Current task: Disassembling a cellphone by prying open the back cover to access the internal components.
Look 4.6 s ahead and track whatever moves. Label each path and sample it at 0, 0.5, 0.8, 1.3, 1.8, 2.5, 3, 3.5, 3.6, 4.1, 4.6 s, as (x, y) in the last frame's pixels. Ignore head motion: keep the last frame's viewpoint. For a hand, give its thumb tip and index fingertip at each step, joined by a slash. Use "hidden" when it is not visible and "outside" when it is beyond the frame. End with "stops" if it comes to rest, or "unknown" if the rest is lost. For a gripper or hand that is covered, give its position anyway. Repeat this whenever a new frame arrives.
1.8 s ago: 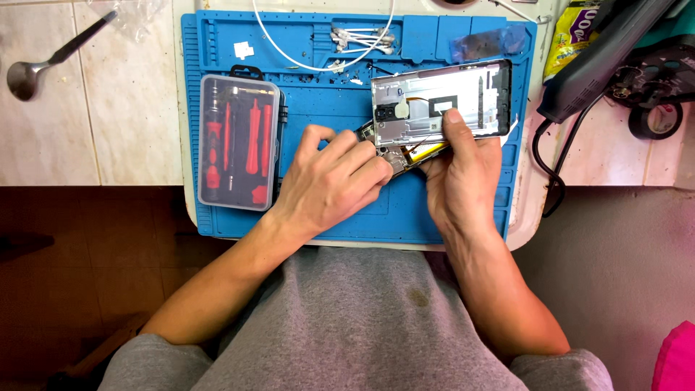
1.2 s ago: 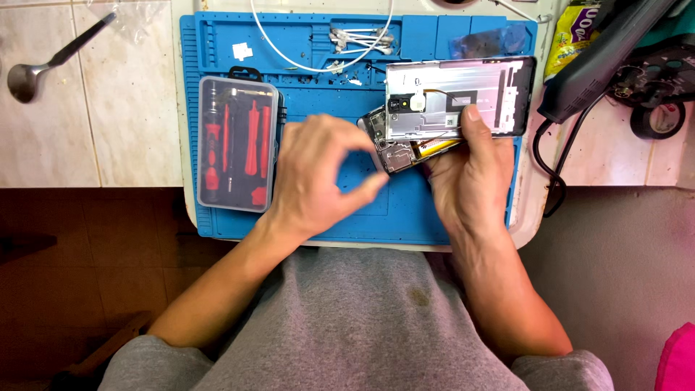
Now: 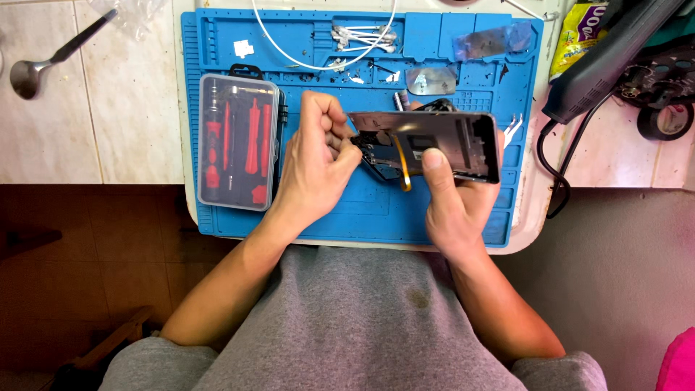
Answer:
silver phone back cover: (426, 144) (463, 105) (457, 99) (448, 99) (441, 98) (457, 89) (457, 97) (470, 102) stops
phone body with exposed circuit board and battery: (407, 163) (420, 157) (427, 154) (422, 153) (416, 150) (422, 145) (419, 154) (420, 163) stops
left hand: (342, 145)/(338, 119) (362, 153)/(357, 125) (384, 167)/(388, 169) (389, 158)/(381, 175) (381, 156)/(375, 173) (385, 154)/(382, 170) (390, 166)/(382, 180) (392, 193)/(383, 190) (393, 198)/(382, 185) (371, 180)/(352, 166) (350, 149)/(337, 122)
right hand: (436, 150)/(457, 126) (471, 110)/(486, 86) (469, 104)/(474, 93) (462, 106)/(466, 88) (453, 104)/(460, 90) (471, 96)/(474, 78) (477, 105)/(479, 90) (489, 111)/(494, 99) stops

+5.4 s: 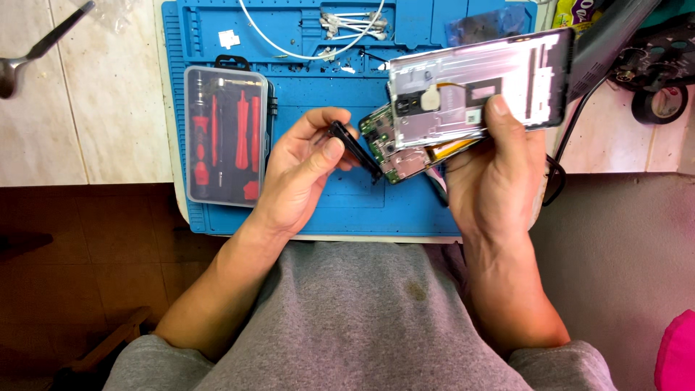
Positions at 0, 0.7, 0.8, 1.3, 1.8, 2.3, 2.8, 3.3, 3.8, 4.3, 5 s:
silver phone back cover: (480, 89) (502, 80) (502, 81) (506, 81) (507, 80) (512, 78) (513, 82) (471, 86) (438, 88) (376, 100) (390, 101)
phone body with exposed circuit board and battery: (424, 150) (442, 140) (442, 140) (445, 138) (446, 138) (449, 136) (446, 135) (418, 138) (392, 136) (311, 111) (339, 130)
narrow plastic phone end cap: (356, 150) (342, 146) (342, 146) (357, 145) (361, 153) (347, 125) (331, 115) hidden hidden hidden hidden
left hand: (340, 143)/(344, 118) (321, 134)/(313, 128) (321, 135)/(311, 130) (334, 151)/(338, 171) (330, 142)/(336, 160) (319, 125)/(322, 135) (293, 117)/(313, 109) (385, 186)/(362, 91) (345, 151)/(351, 105) (296, 124)/(324, 81) (295, 103)/(338, 67)
right hand: (499, 95)/(505, 73) (513, 95)/(521, 53) (512, 96)/(524, 53) (516, 95)/(525, 53) (516, 94)/(528, 52) (520, 93)/(527, 53) (520, 94)/(527, 52) (506, 97)/(477, 59) (490, 108)/(450, 78) (396, 141)/(382, 114) (423, 143)/(419, 132)

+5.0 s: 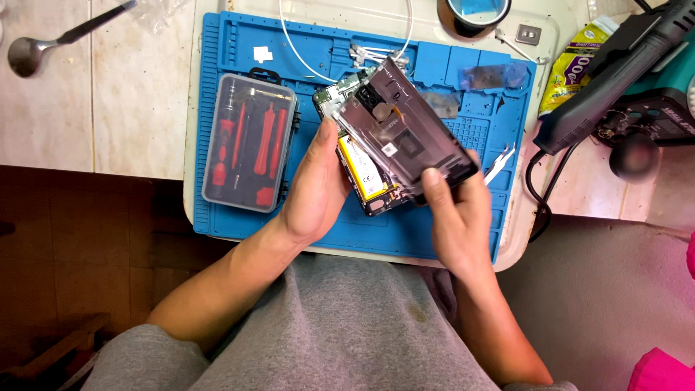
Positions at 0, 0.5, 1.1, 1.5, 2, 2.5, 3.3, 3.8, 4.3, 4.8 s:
silver phone back cover: (407, 130) (444, 137) (400, 163) (391, 162) (382, 179) (409, 195) (410, 207) (369, 178) stops
phone body with exposed circuit board and battery: (361, 150) (377, 154) (371, 165) (387, 160) (381, 175) (408, 191) (409, 204) (369, 175) stops
narrow plastic phone end cap: hidden hidden hidden hidden hidden hidden (356, 144) (342, 119) (363, 151) (374, 165)
left hand: (328, 121)/(365, 95) (346, 123)/(368, 102) (344, 130)/(387, 106) (363, 136)/(393, 115) (371, 158)/(382, 140) (391, 192)/(365, 111) (349, 140)/(353, 138) (337, 126)/(337, 119) (356, 135)/(360, 158) (364, 145)/(371, 172)
right hand: (434, 171)/(430, 161) (474, 172)/(470, 148) (407, 197)/(407, 195) (379, 233)/(388, 192) (414, 205)/(424, 166) (424, 210)/(424, 188) (425, 222)/(429, 202) (377, 200)/(389, 179) (381, 208)/(393, 164) (386, 210)/(399, 162)

